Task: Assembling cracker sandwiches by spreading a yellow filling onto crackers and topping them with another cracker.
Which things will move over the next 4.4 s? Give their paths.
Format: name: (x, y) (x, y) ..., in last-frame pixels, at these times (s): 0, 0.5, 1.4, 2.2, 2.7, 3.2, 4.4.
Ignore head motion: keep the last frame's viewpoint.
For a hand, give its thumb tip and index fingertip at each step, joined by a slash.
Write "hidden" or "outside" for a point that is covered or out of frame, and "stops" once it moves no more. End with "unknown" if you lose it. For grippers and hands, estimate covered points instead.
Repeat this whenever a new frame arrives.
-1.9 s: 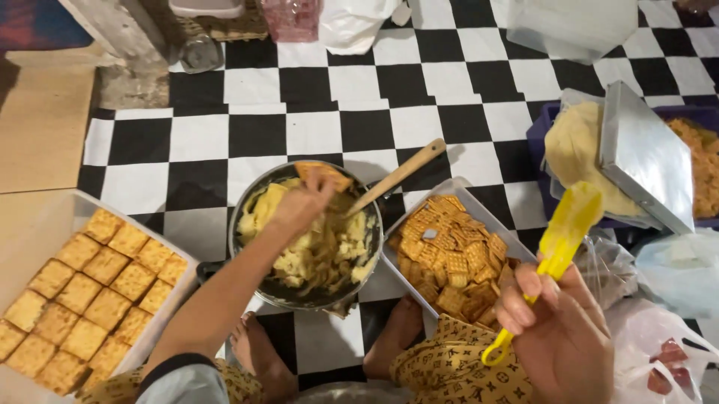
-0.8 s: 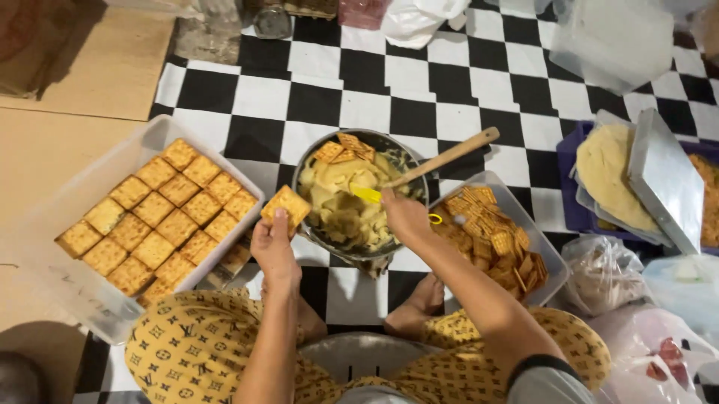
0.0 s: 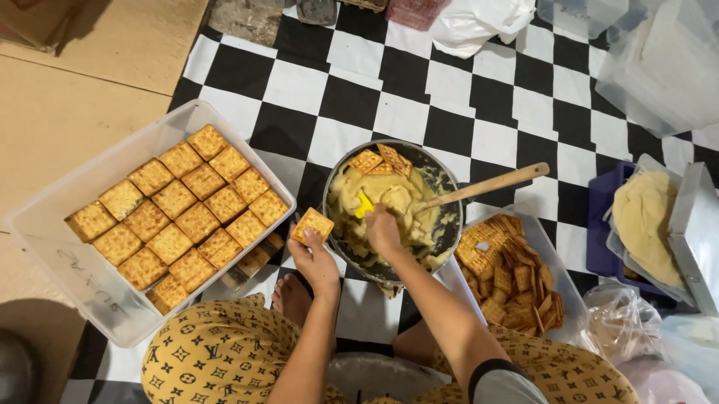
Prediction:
yellow plastic spatula: (370, 211) (362, 213) (413, 246) (436, 260) (447, 259) (416, 246) (366, 227)
square golden cracker: (312, 228) (308, 228) (379, 239) (380, 228) (395, 248) (353, 234) (321, 223)
left hand: (307, 229)/(292, 225) (304, 230)/(297, 225) (359, 231)/(370, 223) (361, 226)/(372, 218) (379, 240)/(392, 234) (332, 232)/(346, 218) (299, 228)/(309, 214)
right hand: (369, 210)/(371, 212) (362, 211)/(358, 215) (430, 259)/(418, 243) (452, 274)/(442, 261) (461, 270)/(450, 260) (427, 256)/(420, 251) (372, 231)/(372, 231)

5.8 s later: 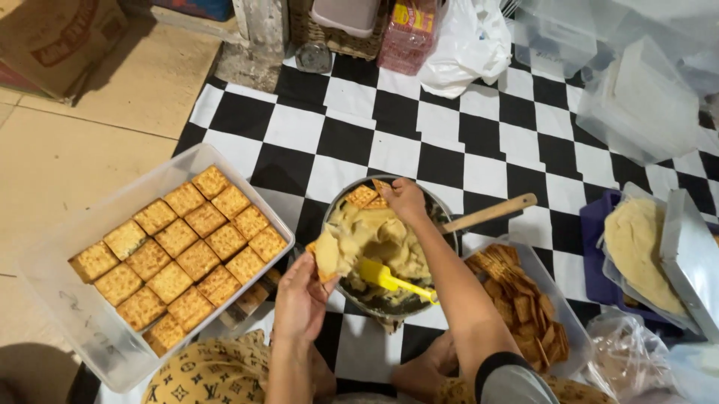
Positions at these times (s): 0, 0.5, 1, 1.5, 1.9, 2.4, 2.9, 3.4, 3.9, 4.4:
square golden cracker: (325, 258) (337, 262) (375, 281) (387, 284) (394, 295) (405, 300) (406, 302) (405, 303) (399, 305) (360, 280)
square golden cracker: (383, 189) (402, 197) (422, 286) (404, 282) (409, 300) (407, 300) (406, 302) (405, 302) (399, 304) (362, 278)
left hand: (308, 259)/(324, 249) (320, 262)/(332, 253) (344, 264)/(374, 264) (405, 303)/(385, 270) (411, 309)/(390, 277) (408, 308)/(390, 279) (410, 309)/(395, 281) (417, 318)/(400, 288) (410, 315)/(396, 296) (377, 282)/(358, 274)
right hand: (386, 195)/(395, 188) (419, 202)/(414, 197) (435, 292)/(435, 284) (417, 297)/(425, 293) (421, 309)/(415, 282) (413, 311)/(420, 287) (405, 318)/(418, 290) (407, 318)/(417, 292) (400, 321)/(412, 291) (403, 289)/(403, 276)

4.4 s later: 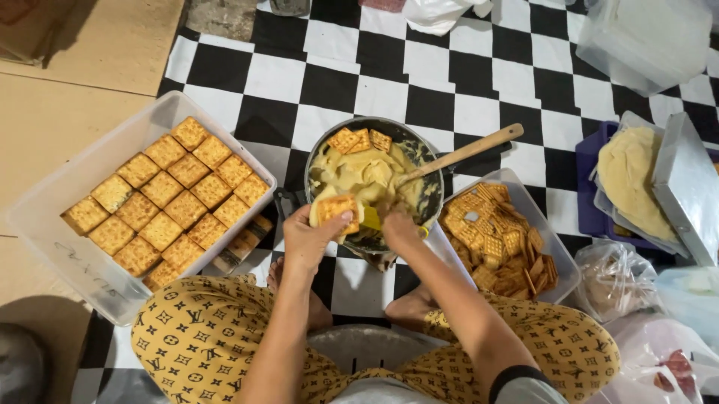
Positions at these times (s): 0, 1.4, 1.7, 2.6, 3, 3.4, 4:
yellow plastic spatula: (380, 221) (421, 228) (424, 225) (419, 232) (421, 229) (424, 223) (442, 239)
square golden cracker: (335, 215) (365, 225) (373, 223) (365, 223) (372, 225) (353, 219) (363, 218)
square golden cracker: (337, 213) (361, 225) (367, 221) (361, 222) (369, 223) (351, 217) (358, 217)
left hand: (350, 215)/(333, 211) (372, 231)/(369, 211) (376, 230)/(371, 211) (371, 232)/(365, 212) (378, 228)/(374, 213) (365, 218)/(348, 209) (374, 221)/(362, 207)
right hand: (387, 229)/(388, 216) (409, 225)/(421, 232) (414, 221)/(422, 231) (407, 228)/(417, 239) (410, 226)/(419, 236) (418, 218)/(424, 229) (431, 235)/(443, 241)

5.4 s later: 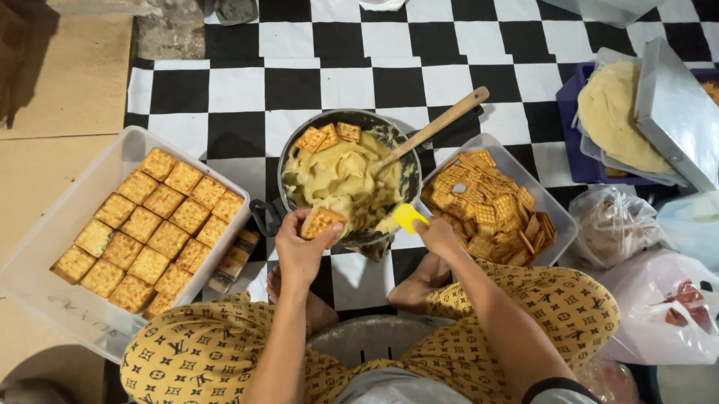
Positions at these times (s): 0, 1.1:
yellow plastic spatula: (424, 227) (395, 226)
square golden cracker: (324, 226) (340, 231)
square golden cracker: (322, 223) (337, 230)
left hand: (341, 230)/(315, 215) (353, 235)/(339, 217)
right hand: (418, 224)/(427, 231) (383, 219)/(397, 228)

